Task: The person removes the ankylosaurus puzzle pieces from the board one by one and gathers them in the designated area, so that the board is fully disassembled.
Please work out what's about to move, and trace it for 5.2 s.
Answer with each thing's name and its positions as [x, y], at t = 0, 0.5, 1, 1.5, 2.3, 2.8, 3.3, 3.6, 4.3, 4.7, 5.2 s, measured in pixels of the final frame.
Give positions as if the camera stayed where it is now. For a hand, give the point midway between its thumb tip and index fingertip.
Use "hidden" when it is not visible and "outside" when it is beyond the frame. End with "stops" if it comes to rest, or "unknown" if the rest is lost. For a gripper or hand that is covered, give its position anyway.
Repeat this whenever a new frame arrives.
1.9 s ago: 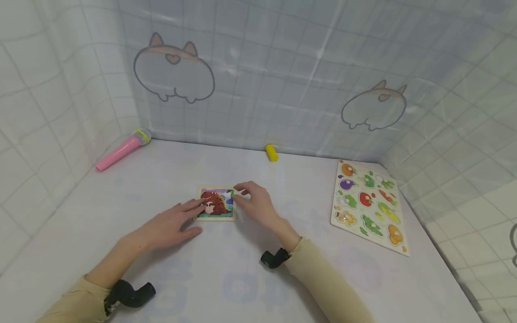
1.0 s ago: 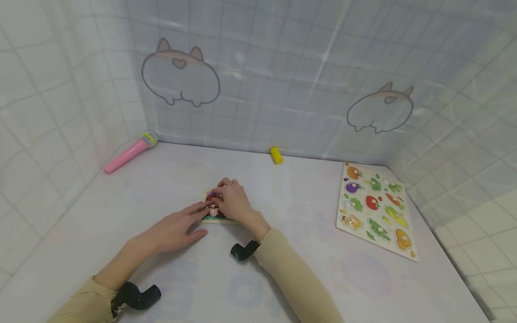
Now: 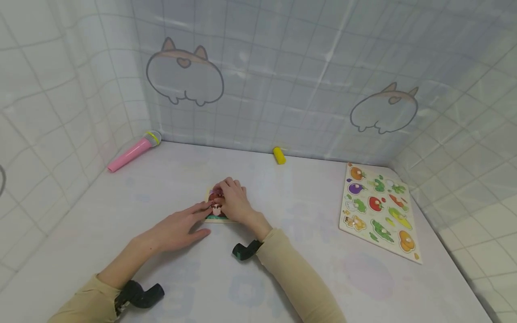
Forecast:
purple and red-brown corner puzzle piece: [216, 196] [216, 194] [217, 191] [239, 192] [264, 193] stops
right hand: [206, 195] [206, 194] [207, 192] [230, 190] [256, 190] [257, 192] [257, 194] [256, 194] [256, 195] [256, 196] [254, 192]

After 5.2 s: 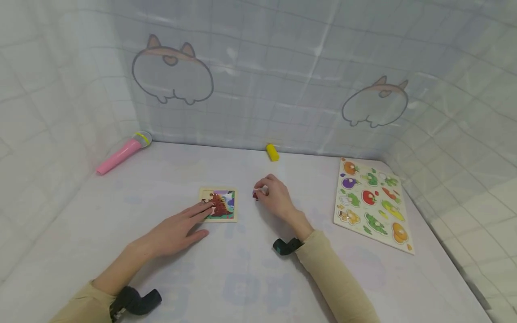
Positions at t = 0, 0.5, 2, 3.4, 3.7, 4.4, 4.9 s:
lilac edge puzzle piece with brown spikes: [220, 194] [220, 194] [220, 195] [221, 193] [220, 193] [219, 191] [244, 186]
right hand: [247, 190] [217, 185] [211, 197] [211, 196] [211, 195] [207, 193] [236, 185]

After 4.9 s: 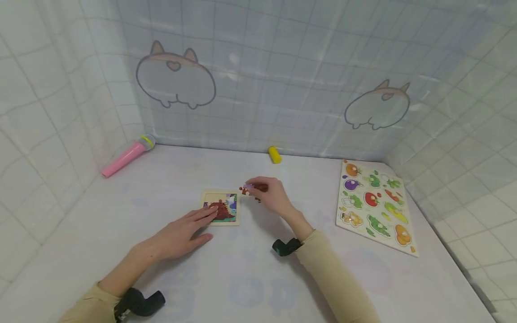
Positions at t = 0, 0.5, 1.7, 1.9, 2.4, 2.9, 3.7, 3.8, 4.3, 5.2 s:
lilac edge puzzle piece with brown spikes: [246, 188] [274, 193] stops
right hand: [239, 187] [269, 192] [270, 196] [270, 196] [270, 196] [270, 196] [272, 195] [272, 195] [263, 185] [220, 196]

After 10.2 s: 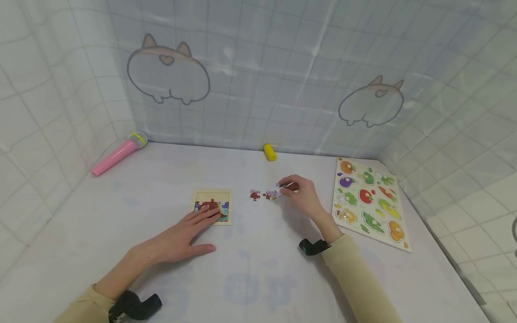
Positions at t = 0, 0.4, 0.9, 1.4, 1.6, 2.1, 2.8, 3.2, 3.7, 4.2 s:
white and green corner puzzle piece: [281, 187] [289, 194] stops
right hand: [273, 187] [283, 191] [284, 193] [283, 194] [283, 194] [282, 195] [282, 196] [283, 196] [273, 187] [203, 194]

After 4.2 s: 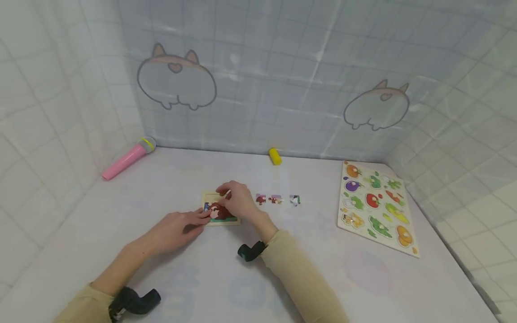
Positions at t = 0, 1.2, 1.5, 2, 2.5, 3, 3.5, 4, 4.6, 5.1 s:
blue and brown side puzzle piece: [209, 207] [210, 207] [209, 207] [209, 206] [211, 204] [221, 204] [259, 206] [262, 210] stops
right hand: [210, 197] [203, 207] [203, 207] [203, 206] [204, 202] [214, 204] [252, 205] [256, 210] stops

